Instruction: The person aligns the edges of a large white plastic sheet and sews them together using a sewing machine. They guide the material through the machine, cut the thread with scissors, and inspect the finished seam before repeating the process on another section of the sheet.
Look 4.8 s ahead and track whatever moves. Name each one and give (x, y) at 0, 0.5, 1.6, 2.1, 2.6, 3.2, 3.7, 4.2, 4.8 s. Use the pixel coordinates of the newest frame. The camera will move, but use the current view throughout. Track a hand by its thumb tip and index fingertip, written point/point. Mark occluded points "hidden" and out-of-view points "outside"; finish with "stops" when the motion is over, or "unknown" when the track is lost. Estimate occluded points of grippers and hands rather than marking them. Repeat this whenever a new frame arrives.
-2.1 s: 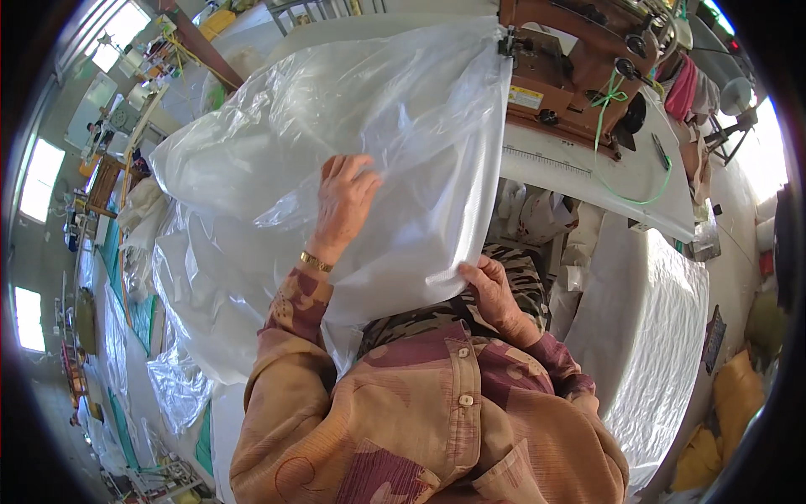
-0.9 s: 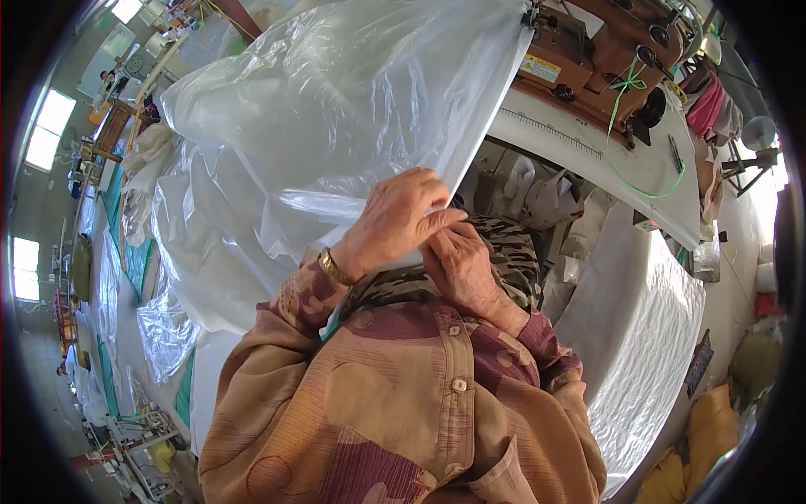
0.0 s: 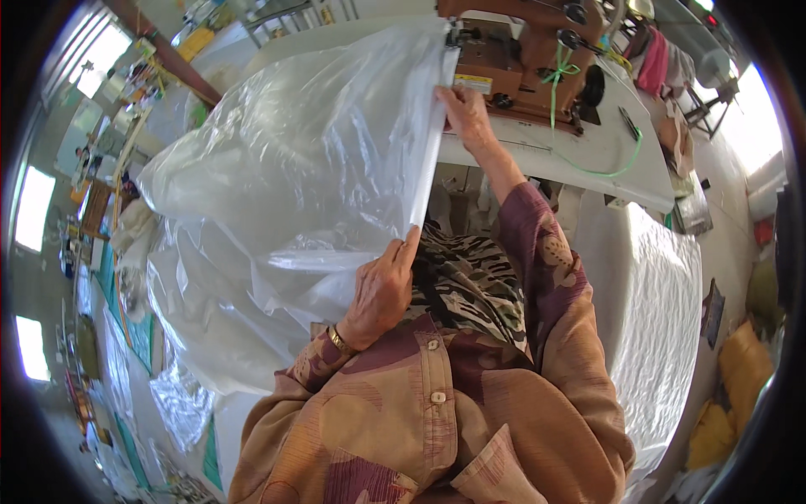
white plastic sheet with clear liner: (302, 189) (308, 164) (288, 153) (296, 172) (291, 176) (297, 171) (305, 194) (297, 210) (316, 170)
left hand: (404, 270)/(413, 228) (419, 231)/(426, 216) (381, 85)/(381, 69) (324, 118)/(323, 115) (349, 175)/(340, 169) (351, 220)/(345, 219) (394, 253)/(394, 250) (389, 258)/(387, 233) (429, 253)/(436, 236)
right hand: (436, 87)/(433, 100) (438, 89)/(435, 106) (451, 85)/(438, 102) (369, 255)/(364, 262) (386, 270)/(377, 275) (384, 273)/(373, 276) (386, 293)/(397, 293) (408, 247)/(405, 258) (438, 77)/(444, 96)

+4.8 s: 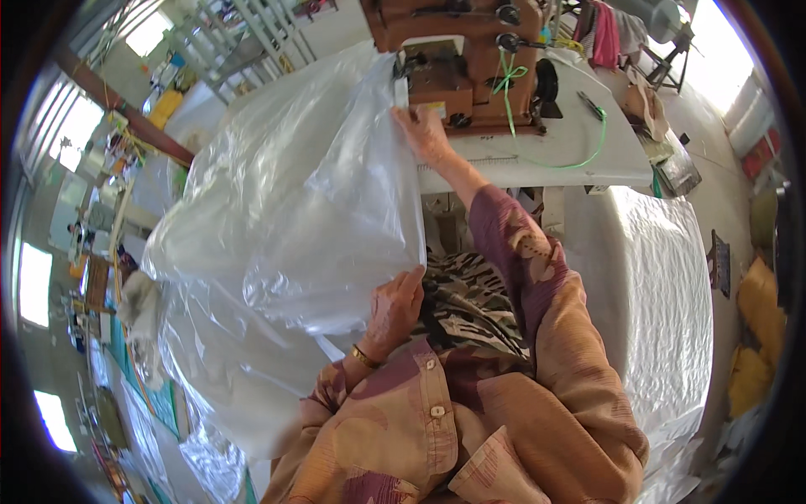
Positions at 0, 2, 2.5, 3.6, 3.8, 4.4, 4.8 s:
white plastic sheet with clear liner: (296, 227) (267, 182) (249, 204) (251, 237) (252, 235) (255, 283) (254, 294)
small black thread scissors: (589, 105) (589, 105) (588, 104) (376, 81) (380, 95) (583, 131) (586, 137)
left hand: (418, 285)/(421, 268) (378, 101)/(381, 98) (364, 86)/(366, 90) (346, 124)/(344, 121) (345, 124)/(343, 122) (366, 145)/(354, 126) (318, 318)/(286, 309)
right hand: (393, 111)/(403, 128) (533, 132)/(535, 124) (588, 115)/(598, 109) (385, 94)/(392, 88) (407, 100)/(411, 94) (579, 121)/(589, 110) (367, 179)/(360, 145)

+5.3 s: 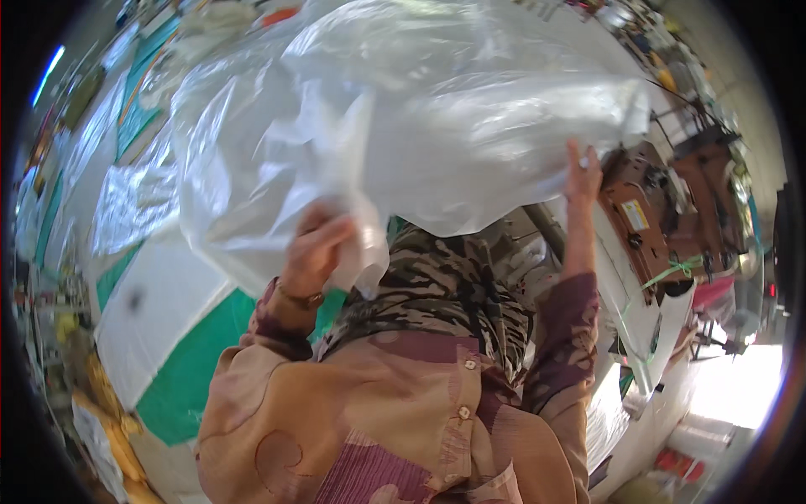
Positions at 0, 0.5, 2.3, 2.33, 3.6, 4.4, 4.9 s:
white plastic sheet with clear liner: (390, 132) (328, 119) (389, 130) (405, 131) (344, 158) (412, 199) (448, 186)
left hand: (352, 227)/(361, 227) (458, 263)/(471, 251) unknown
right hand: (568, 142)/(586, 144) (335, 121)/(331, 107) (596, 223)/(589, 227) (604, 215)/(598, 220) (477, 172)/(478, 180) (512, 191)/(528, 173) (553, 242)/(562, 249)

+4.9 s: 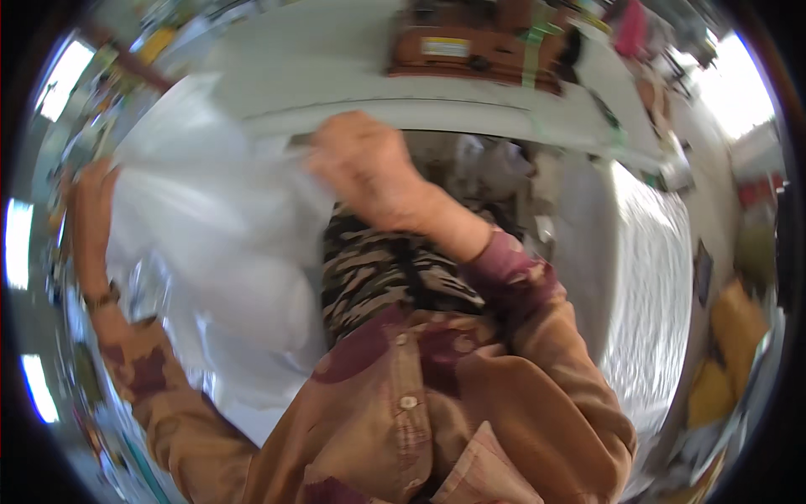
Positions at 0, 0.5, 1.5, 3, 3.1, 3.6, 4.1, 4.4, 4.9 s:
white plastic sheet with clear liner: (214, 233) (293, 186) (319, 163) (312, 153) (316, 141) (336, 176) (329, 181) (353, 173) (234, 136)
white woven plastic sheet: (636, 277) (636, 277) (628, 285) (625, 261) (628, 260) (655, 278) (629, 282) (608, 267) (399, 214)
left hand: (111, 163)/(112, 144) (430, 229)/(421, 213) (441, 226)/(426, 219) (433, 227)/(412, 219) (439, 243)/(409, 234) (475, 255)/(518, 224) (478, 284)/(501, 271) (476, 260)/(494, 241) (75, 179)/(68, 175)
right hand: (309, 176)/(330, 168) (468, 212)/(476, 210) (552, 205)/(554, 201) (627, 241)/(630, 246) (656, 261)/(660, 264) (531, 281)/(525, 274) (544, 276)/(549, 247) (483, 243)/(498, 214) (291, 232)/(280, 222)

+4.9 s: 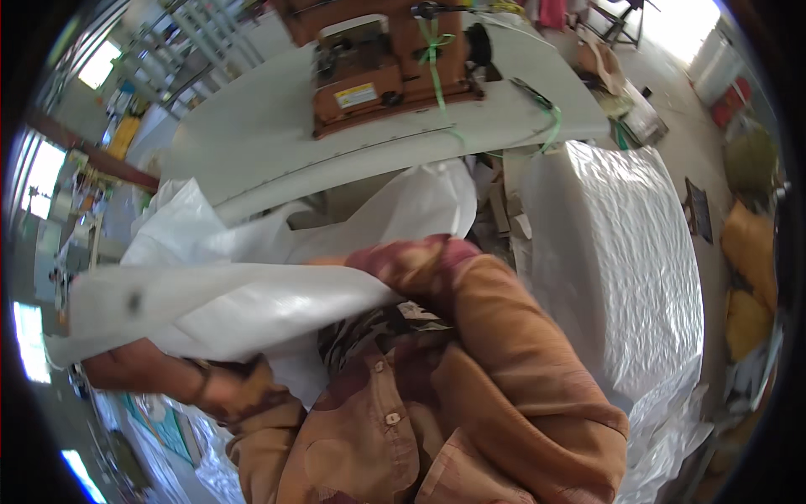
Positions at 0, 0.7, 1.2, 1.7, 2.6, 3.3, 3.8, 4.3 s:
white plastic sheet with clear liner: (195, 239) (256, 366) (265, 382) (260, 371) (219, 373) (224, 342) (231, 347) (235, 358)
white woven plastic sheet: (277, 296) (256, 256) (260, 288) (241, 274) (239, 239) (229, 269) (232, 268) (229, 274)
left hand: (85, 298)/(78, 294) (66, 278)/(70, 279) (69, 284)/(73, 285) (69, 285)/(74, 286) (144, 346)/(153, 344) (375, 233)/(365, 229) (403, 250)/(383, 245) (409, 250)/(377, 245)
right hand: (267, 303)/(261, 294) (465, 271)/(446, 239) (428, 313)/(396, 296) (427, 298)/(421, 289) (399, 75)/(405, 74) (391, 217)/(396, 214) (393, 231)/(388, 230) (403, 241)/(395, 243)

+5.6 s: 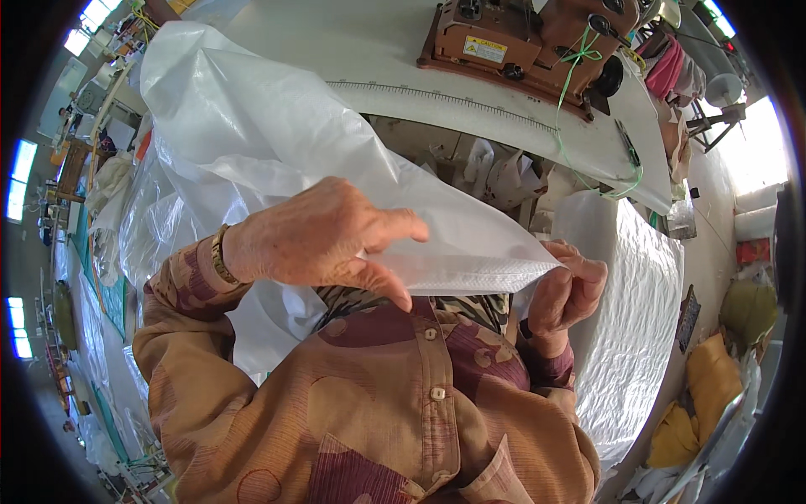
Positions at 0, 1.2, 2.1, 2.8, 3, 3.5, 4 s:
white plastic sheet with clear liner: (252, 315) (267, 297) (321, 303) (350, 245) (315, 250) (321, 264) (320, 237)
white woven plastic sheet: (290, 151) (278, 122) (380, 109) (421, 145) (399, 162) (379, 148) (389, 132)
left hand: (400, 306)/(405, 246) (388, 216)/(367, 205) (362, 252)/(377, 244) (245, 73)/(268, 43) (328, 73)/(369, 45) (477, 64)/(444, 52) (438, 29)/(408, 30)
right hand: (559, 263)/(561, 261) (573, 249)/(574, 241) (514, 282)/(543, 273) (518, 141)/(536, 126) (476, 123)/(481, 102) (481, 62)/(496, 44) (423, 156)/(412, 146)

